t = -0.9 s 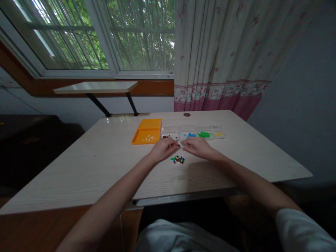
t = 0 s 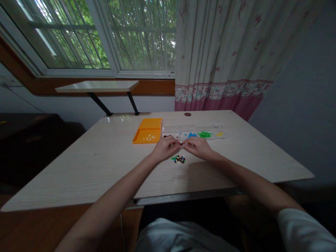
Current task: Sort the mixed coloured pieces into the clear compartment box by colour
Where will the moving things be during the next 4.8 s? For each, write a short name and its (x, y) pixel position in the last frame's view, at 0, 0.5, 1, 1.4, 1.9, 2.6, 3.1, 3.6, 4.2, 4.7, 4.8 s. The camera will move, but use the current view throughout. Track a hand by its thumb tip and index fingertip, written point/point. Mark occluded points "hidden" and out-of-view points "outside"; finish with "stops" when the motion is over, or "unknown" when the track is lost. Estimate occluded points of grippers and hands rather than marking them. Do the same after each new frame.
small brown piece: (181, 144) (176, 139) (170, 133) hidden hidden hidden hidden hidden hidden hidden hidden
small cream piece: hidden hidden hidden (185, 153) (181, 146) (183, 146) (177, 139) (175, 137) (151, 133) hidden hidden
small brown piece: hidden hidden hidden hidden hidden hidden hidden hidden (185, 157) (183, 149) (183, 148)
left hand: (179, 146)/(180, 145) (174, 142)/(175, 140) (168, 135)/(168, 134) (171, 139)/(171, 139) (181, 148)/(180, 148) (182, 148)/(181, 148) (176, 141)/(176, 140) (174, 140)/(174, 140) (150, 134)/(150, 134) (182, 151)/(182, 152) (183, 151)/(183, 151)
right hand: (184, 147)/(183, 145) (186, 152)/(184, 153) (188, 154)/(184, 156) (187, 154)/(185, 154) (182, 148)/(182, 148) (182, 147)/(184, 148) (186, 154)/(186, 155) (189, 158)/(184, 158) (189, 158)/(186, 158) (186, 149)/(184, 148) (185, 149)/(184, 148)

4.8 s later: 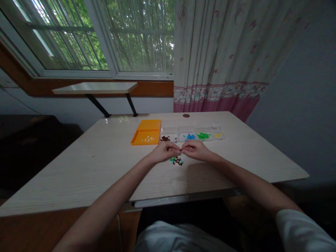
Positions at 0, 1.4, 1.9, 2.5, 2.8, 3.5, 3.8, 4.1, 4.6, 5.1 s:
small brown piece: (181, 150) (171, 138) (169, 137) hidden hidden hidden hidden hidden hidden hidden
small brown piece: hidden hidden hidden (182, 156) (181, 154) (176, 143) (169, 134) (169, 134) hidden hidden
left hand: (180, 153)/(180, 153) (170, 141)/(171, 139) (168, 140)/(169, 139) (163, 136)/(163, 133) (173, 147)/(173, 146) (174, 145)/(175, 144) (167, 137)/(168, 136) (167, 136)/(167, 135) (163, 136)/(162, 135) (172, 147)/(174, 147)
right hand: (183, 151)/(182, 150) (185, 157)/(179, 159) (186, 156)/(181, 157) (187, 156)/(182, 157) (184, 154)/(182, 154) (182, 152)/(180, 150) (180, 158)/(178, 156) (181, 156)/(180, 156) stops

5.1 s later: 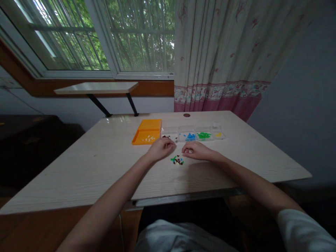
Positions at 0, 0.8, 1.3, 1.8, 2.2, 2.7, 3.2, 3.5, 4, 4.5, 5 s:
small cream piece: (183, 152) (180, 146) (174, 138) (164, 132) hidden hidden hidden hidden hidden hidden hidden
small cream piece: hidden hidden hidden hidden (183, 145) (179, 143) (180, 143) (180, 143) (172, 135) (161, 131) (149, 135)
left hand: (173, 146)/(175, 146) (178, 148)/(179, 147) (173, 140)/(173, 139) (164, 136)/(164, 135) (151, 133)/(151, 132) (178, 146)/(179, 143) (179, 146)/(180, 144) (179, 145)/(180, 144) (172, 136)/(171, 137) (162, 132)/(161, 132) (149, 134)/(148, 135)
right hand: (184, 154)/(183, 154) (182, 149)/(182, 147) (181, 155)/(179, 155) (184, 154)/(182, 154) (182, 149)/(183, 150) (182, 144)/(182, 145) (181, 144)/(181, 145) (181, 144)/(180, 146) (185, 159)/(181, 160) stops

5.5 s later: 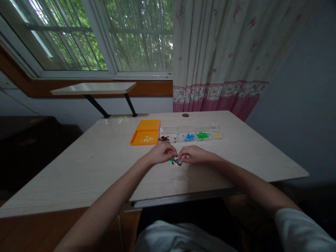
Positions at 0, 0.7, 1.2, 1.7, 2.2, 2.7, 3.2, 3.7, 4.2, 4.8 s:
small blue piece: (178, 158) (178, 151) (184, 139) (187, 135) hidden hidden hidden hidden hidden hidden
small brown piece: hidden hidden (177, 156) (174, 156) (175, 152) (177, 149) (177, 148) (175, 144) (166, 133) hidden
small green piece: hidden hidden (181, 163) (181, 163) (181, 163) (181, 163) (181, 163) (181, 163) (181, 163) (180, 151)
left hand: (175, 154)/(175, 155) (178, 154)/(176, 154) (176, 154)/(178, 155) (176, 155)/(177, 157) (172, 153)/(175, 153) (174, 151)/(176, 151) (175, 150)/(176, 150) (174, 146)/(174, 146) (164, 136)/(165, 135) (171, 144)/(170, 144)
right hand: (183, 160)/(180, 160) (178, 153)/(179, 154) (186, 141)/(184, 141) (189, 137)/(188, 136) (191, 135)/(189, 135) (179, 153)/(179, 150) (179, 151)/(179, 149) (181, 151)/(179, 150) (184, 163)/(181, 164) (182, 152)/(181, 153)

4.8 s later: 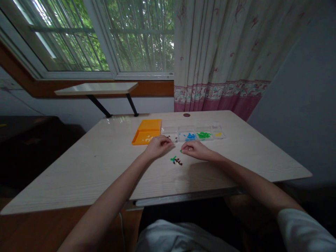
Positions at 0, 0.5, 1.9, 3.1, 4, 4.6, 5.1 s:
small green piece: (181, 150) (179, 149) (201, 132) hidden hidden hidden hidden
small green piece: (175, 157) hidden (172, 155) (179, 148) (193, 136) (200, 133) hidden
small green piece: (172, 160) (172, 160) (172, 160) (172, 160) (172, 159) (175, 147) (179, 149)
left hand: (172, 143)/(171, 143) (178, 152)/(178, 151) (173, 153)/(174, 155) (180, 150)/(177, 149) (172, 161)/(171, 160) (175, 148)/(175, 147) (179, 151)/(178, 151)
right hand: (183, 152)/(182, 152) (182, 151)/(180, 150) (203, 133)/(201, 132) (181, 151)/(181, 150) (194, 138)/(193, 136) (198, 136)/(197, 134) (181, 151)/(179, 149)

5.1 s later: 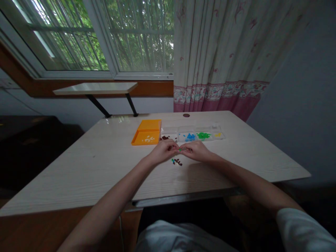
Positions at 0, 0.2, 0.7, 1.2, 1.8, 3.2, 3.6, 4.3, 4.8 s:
small green piece: (179, 149) (179, 149) (190, 138) (196, 133) hidden hidden hidden hidden hidden
small green piece: (173, 160) (173, 160) (173, 160) (174, 156) (180, 148) (206, 131) hidden hidden hidden
small cream piece: hidden hidden hidden hidden hidden (177, 142) (169, 134) (151, 137) hidden
left hand: (179, 152)/(179, 151) (180, 152)/(179, 151) (173, 163)/(173, 160) (174, 158)/(172, 159) (179, 149)/(178, 151) (178, 147)/(177, 147) (169, 135)/(169, 137) (151, 138)/(150, 138) (166, 144)/(167, 145)
right hand: (181, 152)/(179, 149) (181, 152)/(179, 150) (191, 139)/(189, 137) (196, 136)/(194, 134) (181, 150)/(182, 145) (206, 132)/(206, 131) (191, 145)/(188, 145) (184, 161)/(181, 161) (183, 164)/(182, 162)

